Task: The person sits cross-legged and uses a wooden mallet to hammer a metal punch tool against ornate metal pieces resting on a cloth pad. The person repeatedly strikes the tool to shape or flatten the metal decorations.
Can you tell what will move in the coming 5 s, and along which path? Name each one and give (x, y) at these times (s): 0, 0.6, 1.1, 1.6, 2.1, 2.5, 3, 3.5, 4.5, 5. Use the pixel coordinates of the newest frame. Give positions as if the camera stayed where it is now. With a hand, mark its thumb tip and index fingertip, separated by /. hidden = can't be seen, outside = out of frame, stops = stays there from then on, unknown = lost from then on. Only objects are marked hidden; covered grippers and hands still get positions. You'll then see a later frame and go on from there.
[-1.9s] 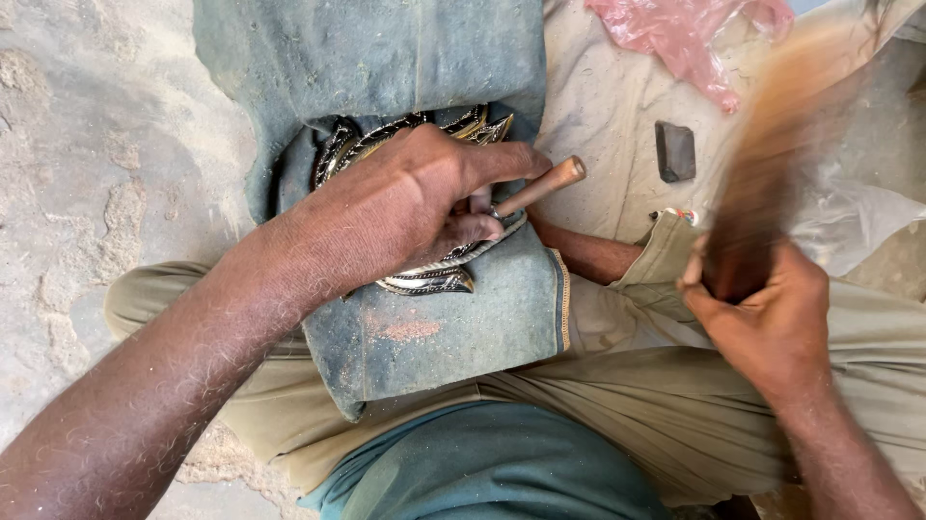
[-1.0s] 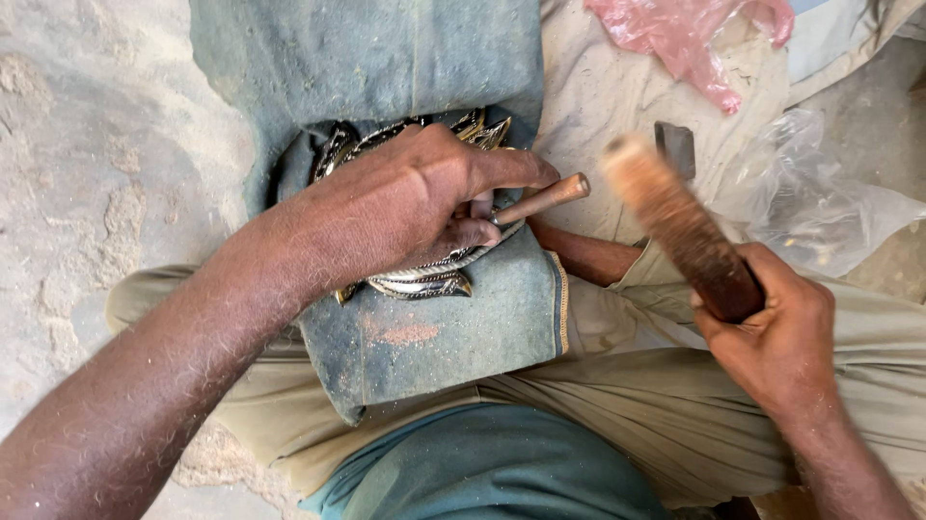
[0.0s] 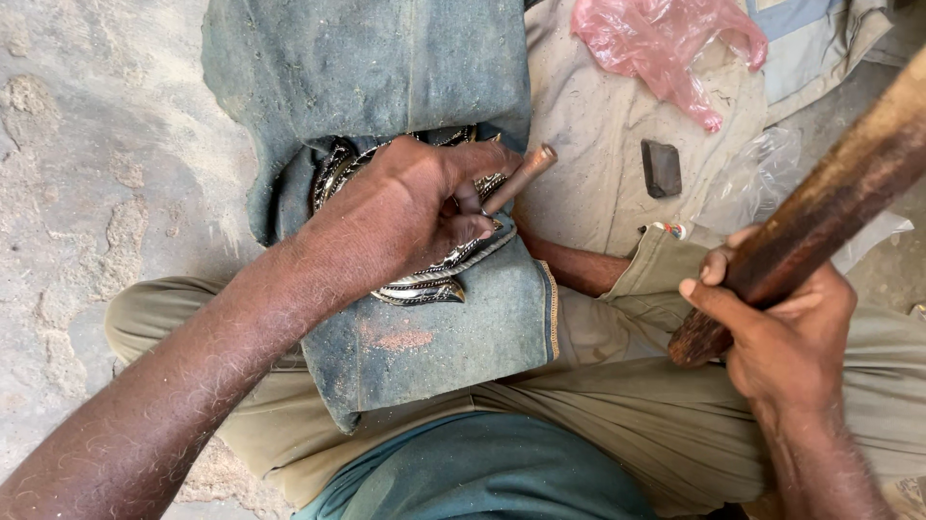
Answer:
wooden mallet stick: (817, 209) (685, 144) (820, 162) (827, 158) (826, 169) (706, 188) (677, 186) (636, 200) (628, 212) (725, 238)
metal punch tool: (518, 181) (525, 178) (521, 165) (526, 173) (532, 183) (526, 175) (522, 190) (515, 185) (508, 196) (531, 230)
left hand: (491, 231)/(519, 164) (485, 231)/(524, 161) (490, 221)/(519, 146) (496, 225)/(520, 161) (494, 229)/(532, 158) (485, 223)/(523, 145) (483, 238)/(523, 166) (477, 227)/(521, 156) (472, 236)/(507, 172) (494, 238)/(546, 211)
right hand: (694, 288)/(726, 245) (670, 261)/(661, 222) (709, 250)/(741, 204) (725, 232)/(748, 179) (707, 279)/(725, 238) (703, 301)/(707, 265) (685, 299)/(678, 261) (674, 296)/(672, 279) (665, 310)/(668, 280) (625, 332)/(655, 299)

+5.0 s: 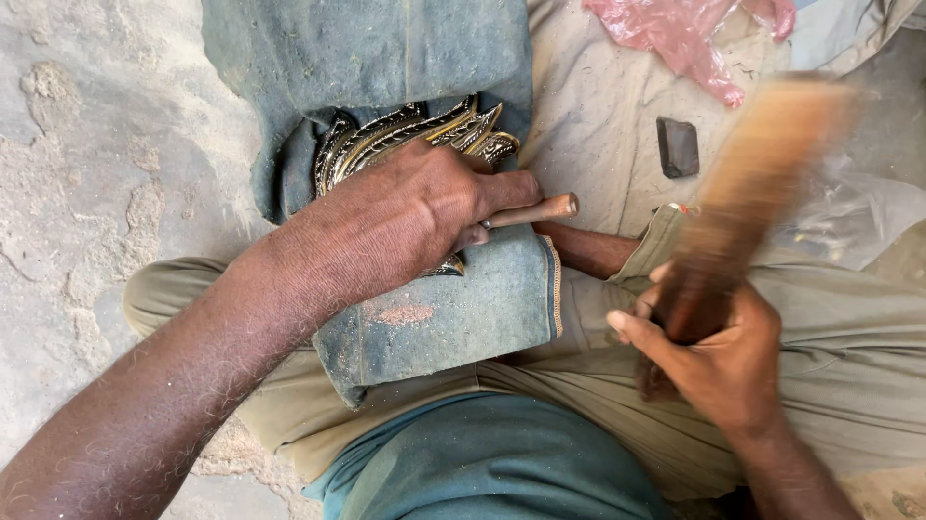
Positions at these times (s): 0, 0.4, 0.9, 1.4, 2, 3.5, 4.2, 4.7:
wooden mallet stick: (731, 224) (679, 232) (616, 225) (695, 214) (633, 246) (608, 267) (798, 305) (820, 220)
metal punch tool: (530, 212) (524, 206) (517, 209) (525, 212) (271, 206) (335, 159) (443, 211) (445, 239)
thin pale cord: (465, 247) (465, 247) (465, 247) (465, 247) (465, 247) (416, 209) hidden hidden
left hand: (491, 221)/(544, 194) (487, 229)/(538, 173) (489, 237)/(543, 181) (485, 241)/(539, 188) (293, 241)/(285, 204) (307, 179)/(301, 145) (432, 264)/(446, 180) (425, 284)/(453, 216)
right hand: (626, 320)/(658, 287) (637, 315)/(667, 288) (623, 310)/(660, 295) (634, 291)/(660, 273) (556, 312)/(575, 281) (545, 304)/(565, 268) (616, 381)/(649, 280) (691, 346)/(726, 305)

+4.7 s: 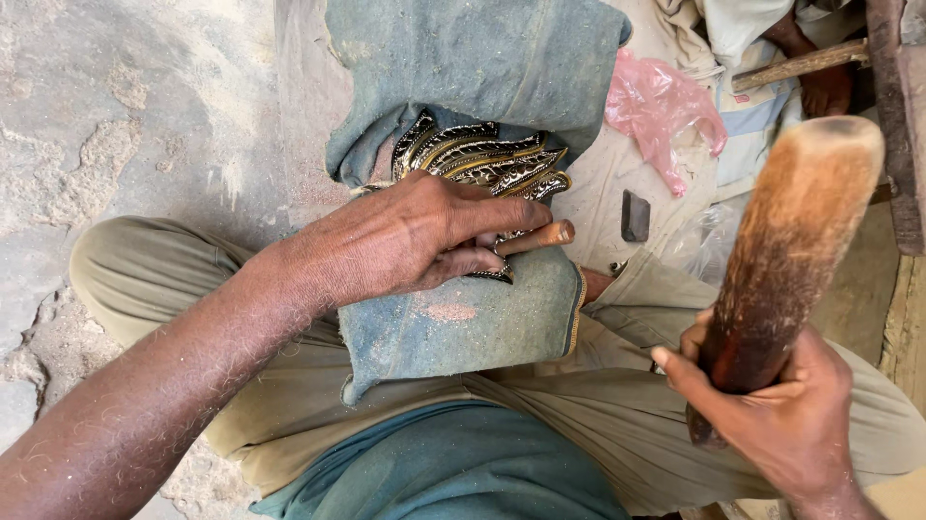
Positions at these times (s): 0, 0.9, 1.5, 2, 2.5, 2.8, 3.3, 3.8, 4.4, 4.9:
wooden mallet stick: (774, 274) (663, 315) (689, 324) (680, 326) (768, 369) (790, 349) (764, 339) (787, 291) (775, 249) (654, 280)
metal punch tool: (532, 240) (537, 256) (543, 265) (542, 269) (548, 274) (550, 257) (555, 264) (545, 212) (549, 231) (554, 250)
left hand: (500, 276)/(546, 222) (499, 282)/(542, 241) (497, 287)/(562, 246) (493, 283)/(569, 252) (499, 288)/(577, 260) (515, 282)/(592, 248) (512, 275)/(576, 249) (511, 254)/(544, 197) (518, 263)/(561, 213) (523, 269)/(572, 233)
right hand: (676, 355)/(705, 326) (667, 377)/(691, 360) (658, 370)/(689, 338) (653, 360)/(681, 343) (693, 351)/(683, 357) (665, 357)/(692, 351) (631, 352)/(645, 347) (663, 337)/(695, 305) (680, 299)/(705, 275) (680, 321)/(696, 295)

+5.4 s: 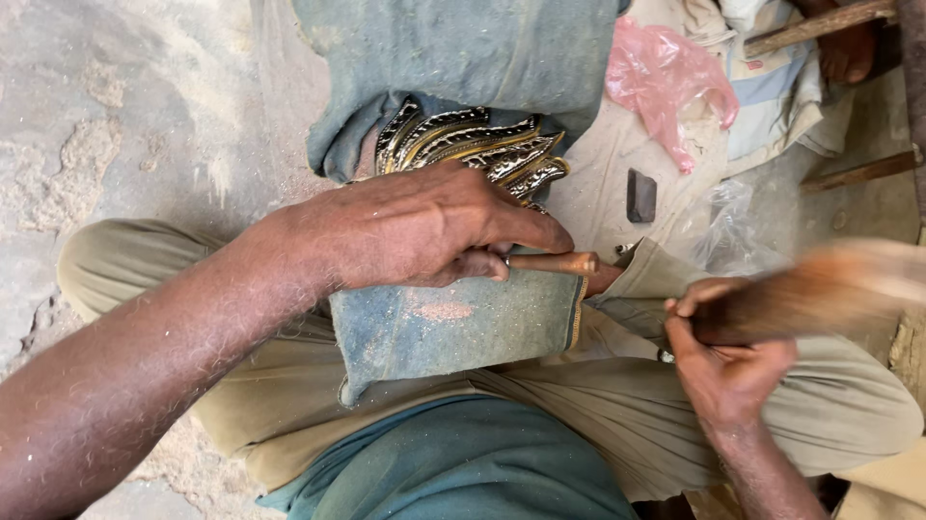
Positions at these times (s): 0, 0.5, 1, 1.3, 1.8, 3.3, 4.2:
wooden mallet stick: (803, 300) (677, 303) (679, 306) (799, 355) (769, 320) (737, 202) (661, 206)
metal punch tool: (550, 263) (555, 272) (553, 280) (557, 282) (560, 268) (491, 217) (472, 214)
left hand: (511, 285)/(584, 242) (502, 284)/(602, 262) (509, 288)/(586, 264) (506, 293)/(576, 265) (513, 284)/(595, 254) (462, 251)/(504, 187) (466, 247)/(501, 202)
right hand: (684, 313)/(706, 301) (669, 313)/(679, 294) (666, 317)/(689, 296) (688, 305)/(727, 303) (644, 312)/(687, 306) (679, 282)/(701, 249) (707, 269)/(732, 223)

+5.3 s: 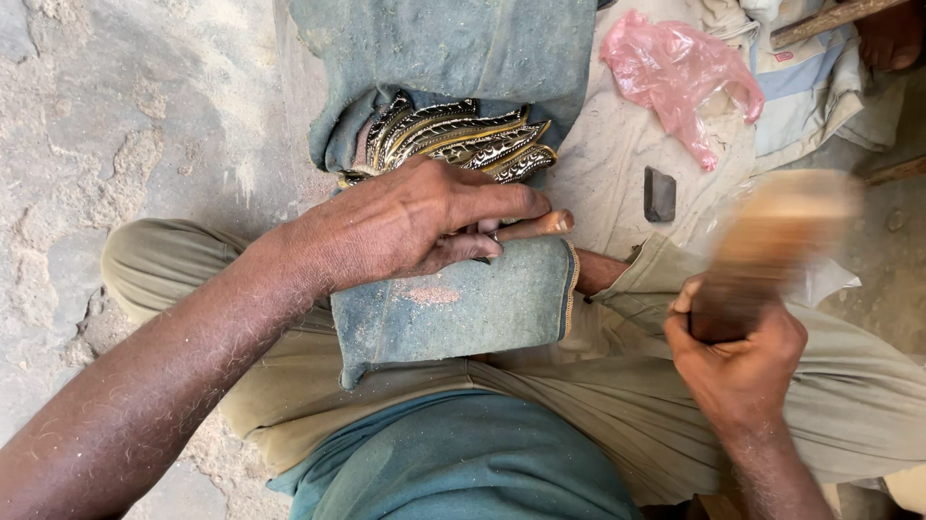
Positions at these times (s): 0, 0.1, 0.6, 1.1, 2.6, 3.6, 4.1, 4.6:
wooden mallet stick: (760, 260) (668, 262) (797, 306) (651, 297) (657, 296) (648, 268) (561, 417) (539, 426)
metal punch tool: (532, 227) (534, 229) (542, 251) (545, 259) (557, 257) (353, 140) (353, 164) (413, 362)
thin pale cord: hidden hidden hidden hidden hidden (447, 204) (448, 206) (472, 288)
left hand: (500, 255)/(543, 209) (500, 256)/(545, 210) (500, 271)/(557, 235) (504, 277)/(580, 243) (509, 274)/(590, 244) (373, 171)/(359, 130) (395, 196)/(365, 115) (422, 345)/(418, 308)
right hand: (677, 306)/(699, 285) (682, 303)/(705, 288) (675, 301)/(695, 303) (670, 320)/(683, 305) (640, 346)/(661, 319) (594, 365)/(609, 342) (618, 402)/(647, 332) (565, 153)/(563, 130)

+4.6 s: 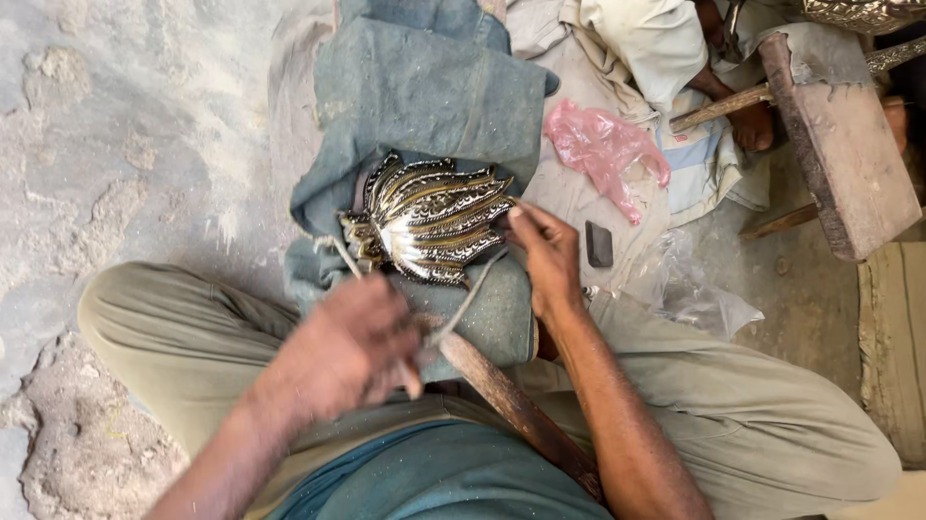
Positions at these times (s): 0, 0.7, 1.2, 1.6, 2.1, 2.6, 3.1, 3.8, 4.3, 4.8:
wooden mallet stick: (518, 412) (518, 412) (518, 412) (518, 412) (518, 412) (518, 412) (518, 412) (518, 412) (518, 412) (515, 388)
metal punch tool: (408, 376) (299, 298) (298, 247) (342, 228) (334, 250) (424, 358) (357, 219) (351, 237) (370, 209) (430, 211)
ornate leaf-shaped metal piece: (431, 221) (467, 235) (457, 244) (449, 236) (442, 231) (444, 232) (460, 239) (450, 240) (459, 218) (459, 218)
thin pale cord: (456, 311) (422, 294) (422, 294) (422, 294) (422, 294) (449, 324) (452, 258) (448, 263) (466, 235) (466, 235)
left hand: (415, 362)/(413, 327) (376, 304)/(367, 276) (370, 252)/(363, 228) (356, 236)/(356, 225) (359, 256)/(356, 231) (417, 364)/(438, 353) (404, 232)/(388, 218) (396, 253)/(370, 227) (374, 224)/(391, 185) (436, 228)/(431, 213)
right hand: (516, 216)/(512, 200) (565, 221)/(574, 201) (534, 203)/(544, 227) (510, 219)/(520, 219) (516, 210)/(515, 225) (515, 206)/(511, 216) (521, 213)/(516, 214) (516, 201)/(523, 184) (590, 235)/(586, 239) (545, 395)/(546, 372)

